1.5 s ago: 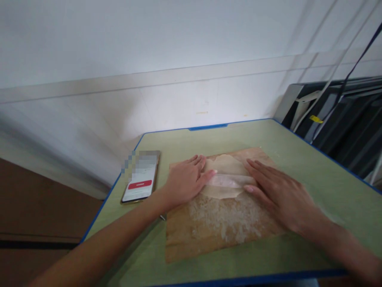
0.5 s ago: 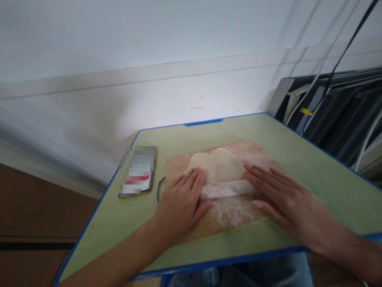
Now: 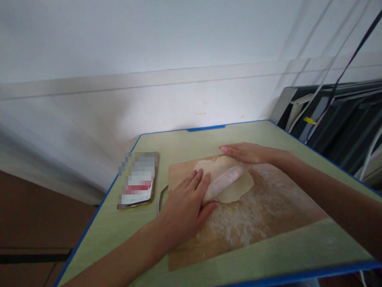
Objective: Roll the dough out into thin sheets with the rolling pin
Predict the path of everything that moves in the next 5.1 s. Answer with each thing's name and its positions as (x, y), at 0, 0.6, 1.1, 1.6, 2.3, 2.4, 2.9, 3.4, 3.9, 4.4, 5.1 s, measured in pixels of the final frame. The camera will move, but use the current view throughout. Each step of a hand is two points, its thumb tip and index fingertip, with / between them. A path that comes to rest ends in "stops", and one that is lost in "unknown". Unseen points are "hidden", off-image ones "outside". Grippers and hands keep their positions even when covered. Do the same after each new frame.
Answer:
floured wooden rolling pin: (222, 183) (228, 181) (236, 186) (242, 188) (250, 201) (250, 201) (233, 187) (232, 186) (239, 192) (244, 195) (248, 207)
left hand: (215, 204)/(210, 176) (221, 215)/(227, 176) (237, 250)/(238, 184) (235, 237)/(251, 202) (247, 242)/(260, 228) (243, 239)/(258, 226) (220, 239)/(239, 190) (218, 229)/(237, 190) (227, 247)/(240, 204) (227, 240)/(245, 215) (240, 254)/(258, 239)
right hand: (223, 151)/(218, 153) (218, 145)/(217, 148) (224, 155)/(221, 149) unknown

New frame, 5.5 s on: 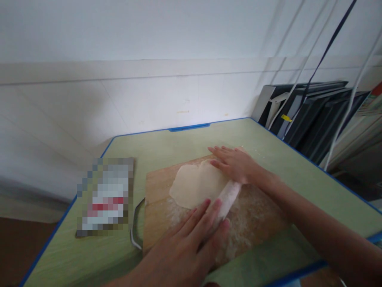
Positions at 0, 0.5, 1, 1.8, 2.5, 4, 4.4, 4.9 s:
floured wooden rolling pin: (224, 202) (214, 195) (220, 201) (229, 212) (216, 201) (206, 207) (214, 218) (212, 200)
left hand: (216, 278)/(227, 227) (209, 267)/(227, 216) (218, 276)/(228, 221) (212, 269)/(233, 241) (205, 233)/(210, 193) (195, 232)/(201, 192) (201, 251)/(212, 206) (200, 198)/(196, 175)
right hand: (211, 162)/(209, 150) (191, 155)/(193, 145) (204, 160)/(204, 150) (239, 177)/(232, 162) (223, 166)/(218, 156) (228, 197)/(215, 174) (229, 208)/(220, 180) (221, 184)/(217, 164)

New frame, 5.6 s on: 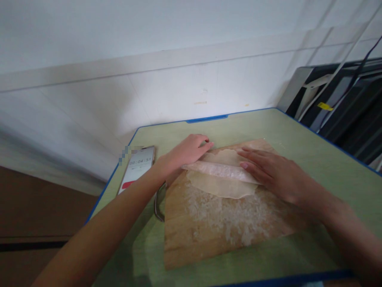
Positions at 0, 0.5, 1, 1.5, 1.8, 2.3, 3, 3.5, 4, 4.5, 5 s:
floured wooden rolling pin: (223, 171) (221, 172) (222, 174) (222, 174) (222, 177) (221, 183) (224, 175) (223, 181) (222, 182) (221, 185) (224, 179)
left hand: (213, 144)/(209, 152) (211, 143)/(207, 153) (211, 142)/(207, 152) (212, 144)/(212, 149) (216, 148)/(213, 150) (214, 157)/(214, 151) (217, 143)/(213, 149) (216, 150)/(214, 143) (216, 151)/(212, 147) (216, 155)/(212, 149) (220, 146)/(214, 143)
right hand: (247, 169)/(239, 155) (248, 177)/(240, 160) (247, 185)/(247, 168) (249, 189)/(248, 168) (247, 194)/(247, 170) (247, 206)/(244, 177) (249, 190)/(247, 170) (247, 200)/(248, 178) (246, 200)/(246, 179) (244, 203)/(249, 182) (247, 193)/(250, 175)

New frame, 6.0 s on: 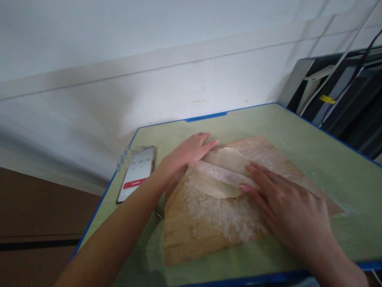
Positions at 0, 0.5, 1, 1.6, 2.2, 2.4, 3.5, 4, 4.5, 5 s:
floured wooden rolling pin: (221, 174) (220, 182) (219, 191) (216, 200) (211, 207) (209, 210) (228, 183) (228, 182) (224, 188) (217, 191)
left hand: (218, 142)/(213, 143) (216, 152)/(212, 141) (213, 162)/(209, 147) (205, 170)/(205, 155) (196, 179)/(199, 162) (192, 183)/(196, 164) (224, 147)/(219, 144) (232, 142)/(223, 145) (231, 144)/(222, 143) (226, 151)/(219, 143)
right hand: (247, 185)/(248, 170) (242, 200)/(246, 177) (236, 224)/(244, 192) (230, 245)/(240, 204) (230, 255)/(234, 212) (227, 258)/(231, 215) (248, 215)/(242, 186) (246, 223)/(243, 185) (237, 234)/(237, 193) (225, 242)/(226, 202)

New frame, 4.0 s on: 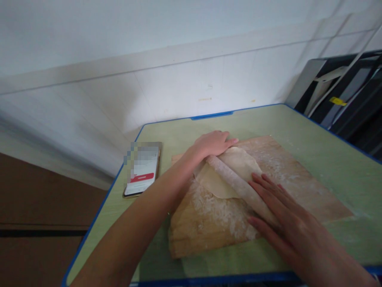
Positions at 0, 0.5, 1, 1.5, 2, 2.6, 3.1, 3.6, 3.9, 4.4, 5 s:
floured wooden rolling pin: (234, 180) (230, 185) (223, 188) (217, 192) (208, 195) (198, 202) (223, 192) (233, 190) (227, 191) (221, 199) (216, 207)
left hand: (238, 140)/(228, 144) (237, 143)/(228, 141) (233, 149)/(225, 141) (227, 153)/(221, 143) (220, 156)/(217, 145) (198, 159)/(200, 148) (234, 147)/(225, 146) (248, 144)/(234, 144) (242, 148)/(230, 145) (230, 157)/(222, 147) (211, 172)/(209, 156)
right hand: (253, 220)/(250, 183) (244, 229)/(245, 190) (231, 237)/(233, 199) (221, 244)/(219, 208) (198, 255)/(205, 216) (182, 273)/(182, 235) (253, 245)/(230, 210) (265, 229)/(251, 197) (258, 235)/(235, 210) (247, 238)/(234, 209) (243, 249)/(231, 212)

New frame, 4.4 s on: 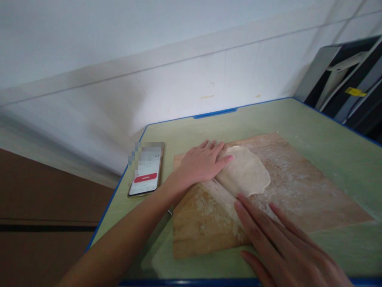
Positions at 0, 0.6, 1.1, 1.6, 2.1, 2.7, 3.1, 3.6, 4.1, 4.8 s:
floured wooden rolling pin: (223, 199) (218, 208) (227, 189) (228, 166) (229, 179) (228, 194) (229, 198) (231, 170) (228, 181) (224, 201)
left hand: (232, 157)/(224, 146) (212, 172)/(211, 155) (221, 155)/(217, 151) (223, 141)/(219, 154) (234, 170)/(228, 151) (252, 226)/(234, 172) (256, 237)/(235, 177) (225, 139)/(220, 148) (229, 156)/(223, 149) (236, 200)/(228, 168)
right hand: (250, 242)/(236, 210) (246, 253)/(233, 213) (251, 204)/(243, 171) (242, 145)/(236, 136) (250, 173)/(241, 149) (259, 208)/(252, 172) (259, 211)/(251, 174) (243, 149)/(234, 140) (248, 178)/(238, 153) (250, 231)/(247, 187)

